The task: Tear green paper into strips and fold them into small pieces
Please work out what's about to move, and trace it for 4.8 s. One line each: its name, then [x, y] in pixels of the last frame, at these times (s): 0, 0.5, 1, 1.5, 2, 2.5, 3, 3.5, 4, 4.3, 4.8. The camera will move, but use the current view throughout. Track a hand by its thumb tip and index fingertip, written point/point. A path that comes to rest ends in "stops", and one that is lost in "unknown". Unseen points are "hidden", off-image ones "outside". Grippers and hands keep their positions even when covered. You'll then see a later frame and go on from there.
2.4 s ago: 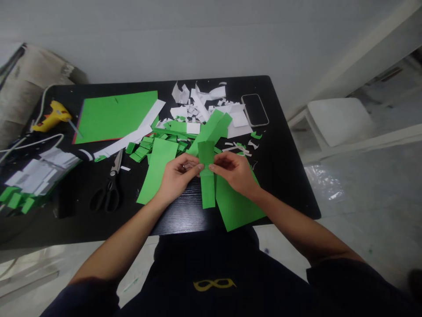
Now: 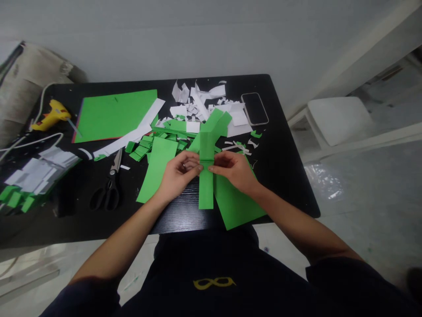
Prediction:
creased green paper strip: [206, 171] [206, 171] [206, 171] [206, 171] [206, 172] [206, 171] [207, 177] [206, 183] [207, 182] [207, 183] [201, 170]
left hand: [206, 168]/[200, 160] [206, 167]/[201, 162] [207, 168]/[200, 163] [207, 169]/[201, 163] [207, 169]/[201, 164] [207, 168]/[201, 164] [205, 166]/[200, 163] [202, 168]/[202, 167] [203, 168]/[202, 167] [203, 169]/[203, 168] [197, 157]/[190, 156]

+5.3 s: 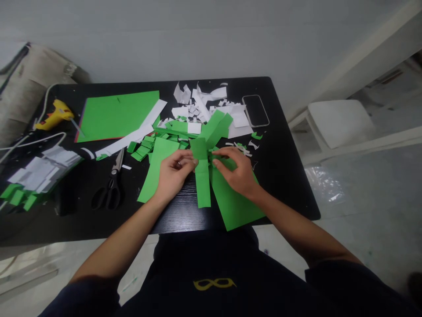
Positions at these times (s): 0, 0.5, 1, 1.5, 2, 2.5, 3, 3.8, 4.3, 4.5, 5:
creased green paper strip: [202, 172] [208, 177] [208, 184] [203, 180] [204, 176] [204, 176] [204, 176] [203, 174] [198, 184] stops
left hand: [200, 161]/[194, 156] [205, 167]/[201, 161] [201, 165]/[202, 164] [205, 167]/[203, 157] [208, 171]/[207, 166] [208, 171]/[208, 167] [206, 168]/[207, 166] [205, 166]/[203, 163] [204, 165]/[201, 168] [202, 163]/[199, 167] [202, 159]/[198, 165]
right hand: [214, 160]/[211, 156] [208, 164]/[214, 161] [211, 165]/[210, 162] [208, 165]/[213, 161] [208, 163]/[210, 162] [209, 162]/[211, 162] [210, 162]/[211, 159] [211, 159]/[212, 160] [205, 168]/[207, 170] [206, 167]/[209, 169] [206, 173]/[206, 163]

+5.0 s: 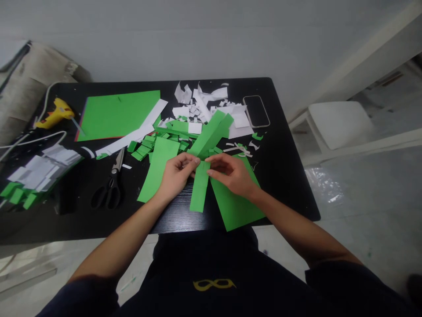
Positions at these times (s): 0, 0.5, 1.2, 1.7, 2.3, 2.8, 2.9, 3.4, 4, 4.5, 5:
creased green paper strip: [200, 184] [209, 179] [206, 175] [208, 167] [206, 167] [204, 162] [204, 157] [206, 159] [209, 162] [213, 163] [209, 165]
left hand: [203, 159]/[199, 165] [204, 160]/[202, 166] [204, 168]/[197, 159] [207, 169]/[205, 162] [207, 167]/[206, 165] [202, 164]/[203, 165] [198, 165]/[202, 165] [199, 172]/[206, 171] [206, 170]/[202, 165] [204, 170]/[208, 167] [204, 167]/[202, 162]
right hand: [207, 173]/[206, 163] [209, 164]/[212, 164] [207, 167]/[213, 163] [209, 163]/[218, 162] [208, 166]/[210, 166] [210, 165]/[213, 161] [211, 166]/[214, 157] [207, 178]/[211, 163] [209, 167]/[213, 159] [207, 173]/[211, 158] [206, 168]/[213, 161]

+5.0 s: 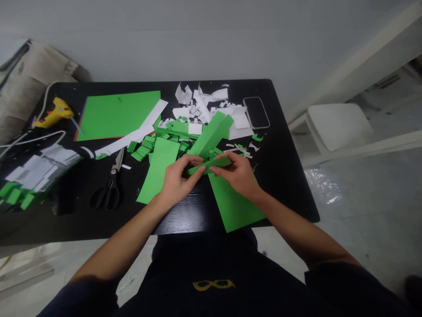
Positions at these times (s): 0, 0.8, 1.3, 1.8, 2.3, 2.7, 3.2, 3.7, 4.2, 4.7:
left hand: [204, 168]/[201, 163] [205, 169]/[204, 170] [204, 169]/[202, 173] [206, 167]/[201, 173] [208, 170]/[199, 174] [207, 170]/[199, 175] [203, 166]/[198, 176] [202, 162]/[196, 173] [198, 162]/[193, 178] [206, 170]/[202, 164]

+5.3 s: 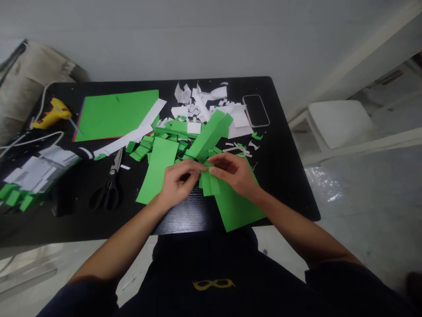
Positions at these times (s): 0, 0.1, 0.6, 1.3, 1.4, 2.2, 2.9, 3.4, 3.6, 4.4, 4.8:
creased green paper strip: [209, 180] [208, 178] [207, 174] [207, 175] [207, 175] [208, 178] [208, 178] [208, 178] [208, 175] [206, 172] [207, 172]

